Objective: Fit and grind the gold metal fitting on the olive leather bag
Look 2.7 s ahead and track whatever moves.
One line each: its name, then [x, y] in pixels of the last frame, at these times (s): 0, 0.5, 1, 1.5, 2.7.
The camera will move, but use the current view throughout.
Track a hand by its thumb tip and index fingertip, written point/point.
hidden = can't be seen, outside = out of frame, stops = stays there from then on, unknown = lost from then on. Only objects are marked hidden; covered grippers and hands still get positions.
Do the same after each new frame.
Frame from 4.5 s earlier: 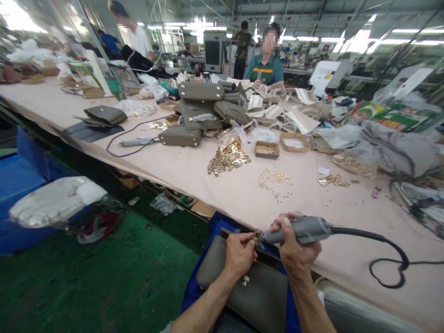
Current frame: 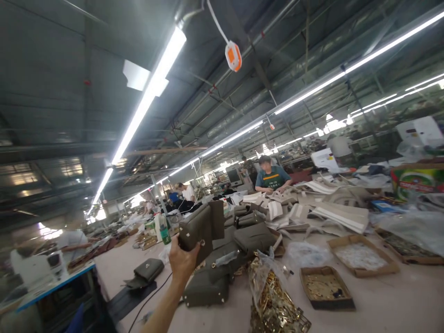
olive leather bag with wrapped handle: [201, 229] outside hidden hidden hidden

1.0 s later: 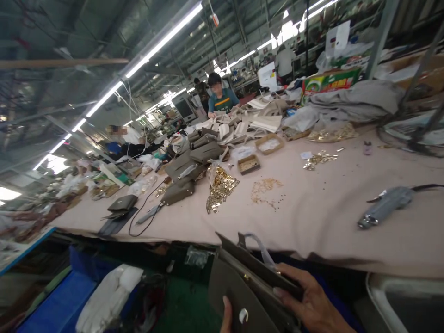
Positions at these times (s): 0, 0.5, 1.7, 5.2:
olive leather bag with wrapped handle: [251, 291] [275, 300] [280, 289] hidden
left hand: [231, 287]/[238, 280] [218, 295]/[210, 294] [278, 284]/[274, 283] unknown
right hand: [278, 288]/[273, 269] [301, 290]/[286, 271] [303, 280]/[286, 264] [311, 204]/[307, 209]

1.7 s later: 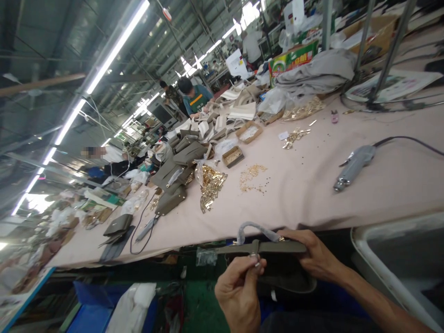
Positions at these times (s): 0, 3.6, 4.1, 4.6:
right hand: [290, 251]/[274, 241] [290, 181]/[287, 186] [292, 191]/[287, 191] [294, 193]/[288, 193]

